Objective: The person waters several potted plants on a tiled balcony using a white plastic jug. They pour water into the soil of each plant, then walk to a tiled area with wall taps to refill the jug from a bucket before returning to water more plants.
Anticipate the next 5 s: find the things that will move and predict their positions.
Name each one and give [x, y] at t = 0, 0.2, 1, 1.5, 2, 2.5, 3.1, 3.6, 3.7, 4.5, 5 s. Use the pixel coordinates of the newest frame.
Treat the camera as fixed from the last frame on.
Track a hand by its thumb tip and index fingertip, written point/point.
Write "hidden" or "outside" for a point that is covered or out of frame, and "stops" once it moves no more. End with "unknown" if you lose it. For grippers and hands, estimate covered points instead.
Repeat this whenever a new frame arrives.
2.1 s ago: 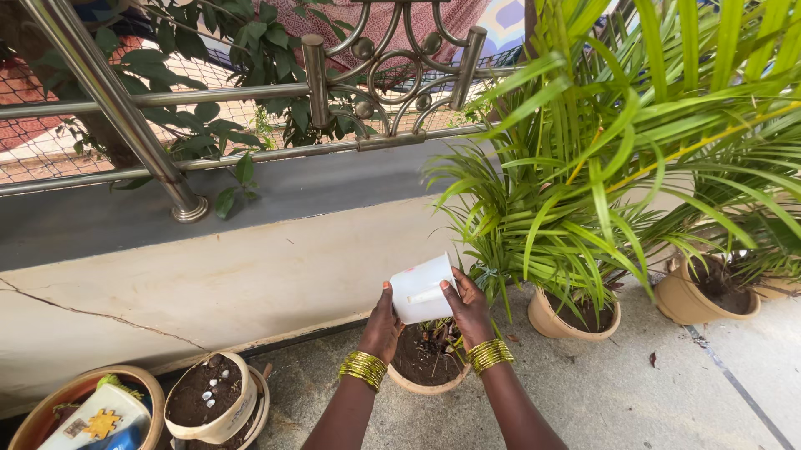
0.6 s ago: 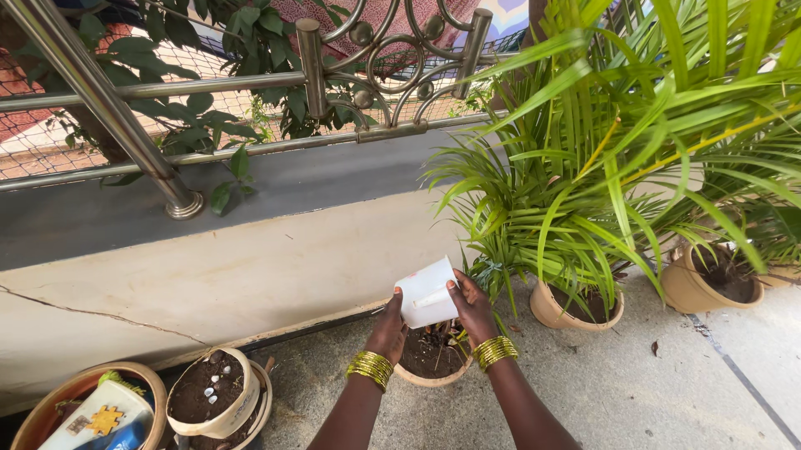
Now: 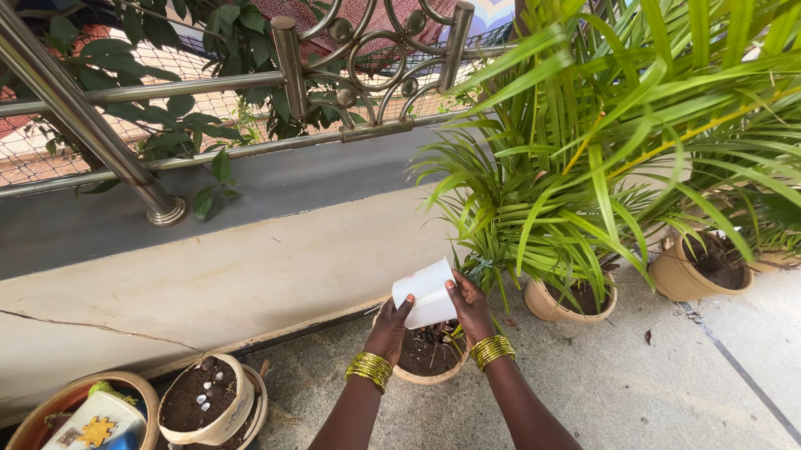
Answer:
white plastic jug: [424, 294] [422, 295] [425, 292] [428, 297] [440, 298] [455, 305] [453, 304] [454, 319] [456, 320] [484, 307] [490, 303]
left hand: [412, 297]/[400, 296] [410, 297]/[400, 297] [410, 295]/[401, 294] [392, 291]/[406, 295] [404, 288]/[410, 299] [420, 290]/[430, 300] [418, 291]/[428, 302] [417, 300]/[428, 311] [418, 303]/[430, 310] [452, 285]/[463, 297] [464, 285]/[472, 293]
right hand: [446, 282]/[449, 272] [445, 282]/[447, 272] [444, 285]/[452, 270] [449, 290]/[454, 276] [466, 291]/[470, 278] [481, 299]/[485, 286] [471, 303]/[483, 287] [473, 320]/[485, 306] [474, 322]/[487, 308] [499, 309]/[516, 298] [498, 308]/[522, 290]

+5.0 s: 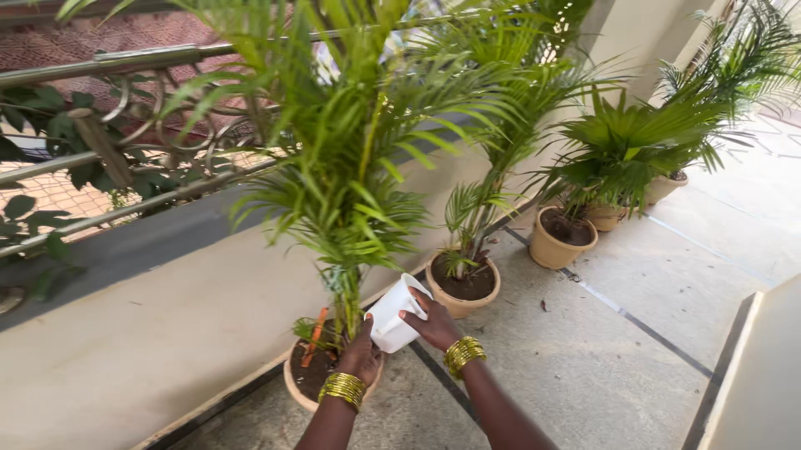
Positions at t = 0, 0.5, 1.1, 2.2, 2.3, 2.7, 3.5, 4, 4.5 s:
white plastic jug: [397, 315] [415, 324] [396, 296] [397, 216] [393, 213] [382, 218] [375, 210] [372, 203] [379, 204]
left hand: [369, 316]/[381, 317] [391, 333]/[401, 333] [368, 306]/[385, 305] [370, 224]/[386, 230] [368, 223]/[381, 226] [359, 230]/[368, 234] [351, 217]/[362, 223] [344, 209]/[354, 218] [350, 208]/[362, 215]
right hand: [402, 315]/[412, 289] [425, 329]/[428, 295] [399, 304]/[406, 269] [413, 208]/[413, 198] [408, 203]/[407, 191] [394, 202]/[387, 197] [391, 193]/[382, 193] [391, 184]/[381, 184] [398, 184]/[391, 188]

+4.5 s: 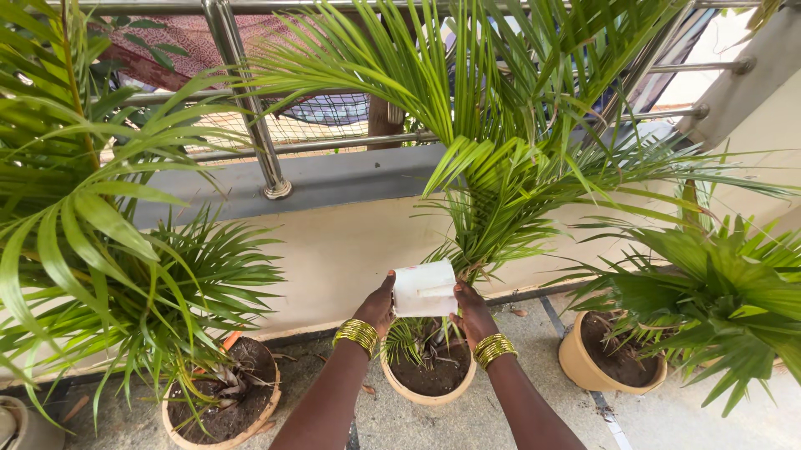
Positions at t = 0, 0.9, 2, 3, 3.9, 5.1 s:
white plastic jug: [424, 289] [422, 287] [426, 303] [430, 292] [441, 362] [521, 445]
left hand: [391, 273]/[404, 283] [389, 266]/[403, 273] [390, 292]/[401, 300] [408, 286]/[416, 289] [416, 353]/[431, 348] [480, 404]/[488, 408]
right hand: [456, 286]/[451, 280] [453, 286]/[453, 278] [463, 306]/[456, 297] [452, 306]/[462, 293] [440, 392]/[461, 381] outside

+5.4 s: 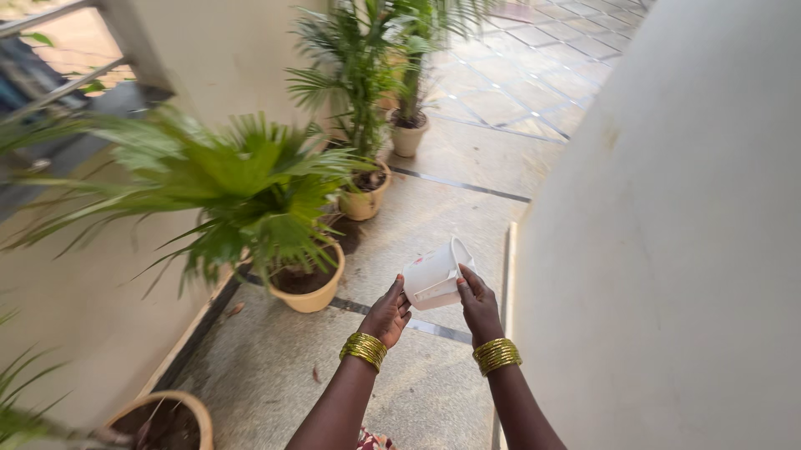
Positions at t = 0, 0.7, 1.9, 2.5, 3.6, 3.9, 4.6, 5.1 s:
white plastic jug: [437, 276] [456, 269] [517, 191] [540, 156] [537, 88] [540, 85] [558, 69] [542, 59]
left hand: [399, 275]/[404, 281] [413, 265]/[425, 274] [494, 181]/[488, 196] [524, 153]/[517, 164] [513, 85]/[511, 113] [517, 80]/[515, 104] [538, 60]/[540, 82] [522, 54]/[517, 75]
right hand: [459, 280]/[459, 266] [485, 280]/[483, 265] [543, 195]/[541, 188] [557, 152]/[556, 149] [547, 92]/[548, 81] [549, 85]/[550, 78] [566, 65]/[568, 65] [547, 54]/[549, 53]

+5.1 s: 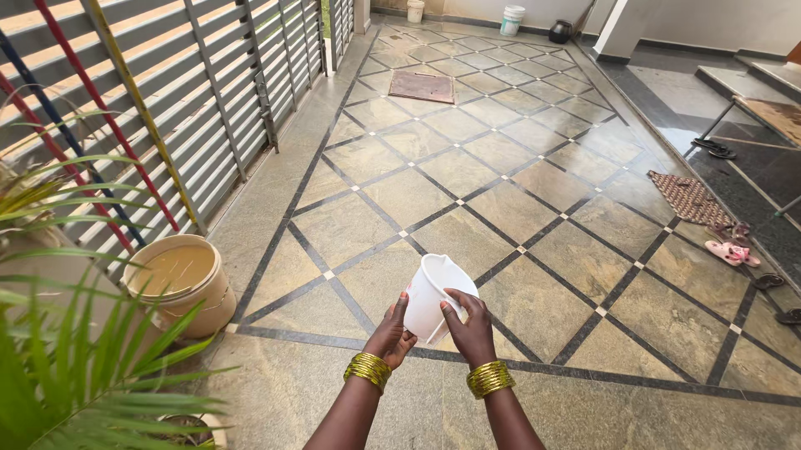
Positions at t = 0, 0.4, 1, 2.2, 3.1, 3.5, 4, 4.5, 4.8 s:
white plastic jug: [438, 296] [448, 266] [470, 217] [496, 129] [495, 98] [502, 84] [504, 73] [500, 63] [500, 53]
left hand: [401, 295]/[404, 301] [410, 264]/[423, 272] [441, 217]/[446, 229] [475, 136]/[474, 149] [479, 104]/[474, 115] [486, 91]/[484, 105] [489, 81]/[488, 96] [485, 68]/[484, 80] [485, 59]/[482, 69]
right hand: [442, 304]/[447, 292] [457, 270]/[462, 262] [472, 222]/[475, 218] [501, 129]/[501, 130] [497, 99]/[499, 99] [505, 82]/[506, 80] [507, 70]/[508, 70] [501, 62]/[502, 60] [501, 52]/[501, 50]

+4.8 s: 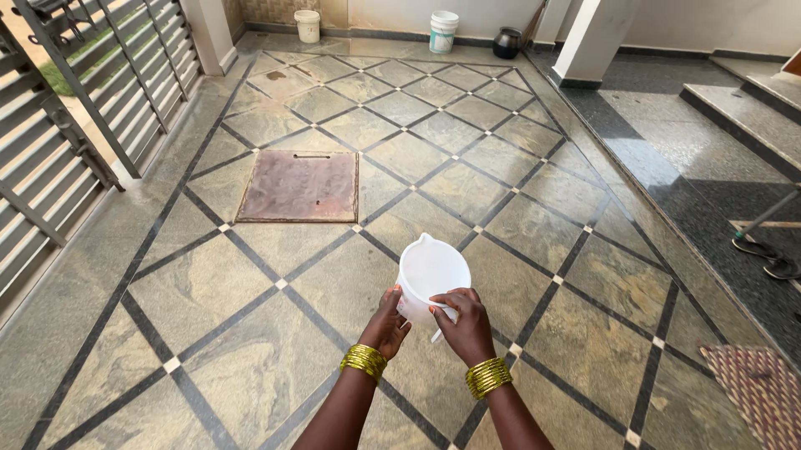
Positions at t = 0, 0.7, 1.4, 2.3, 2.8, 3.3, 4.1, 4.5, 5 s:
white plastic jug: [433, 278] [424, 194] [421, 124] [423, 83] [417, 61] [402, 38] [409, 20] [405, 13] outside
left hand: [396, 288]/[395, 286] [394, 208]/[394, 211] [396, 131]/[397, 142] [401, 94]/[404, 104] [397, 64]/[399, 79] [387, 38]/[389, 59] [397, 19]/[395, 40] [393, 14]/[392, 33] outside/[382, 18]
right hand: [433, 310]/[435, 300] [430, 209]/[428, 203] [420, 134]/[422, 128] [426, 85]/[425, 81] [416, 68]/[417, 66] [403, 43]/[403, 42] [412, 25]/[413, 21] [408, 18]/[408, 14] [399, 1]/outside

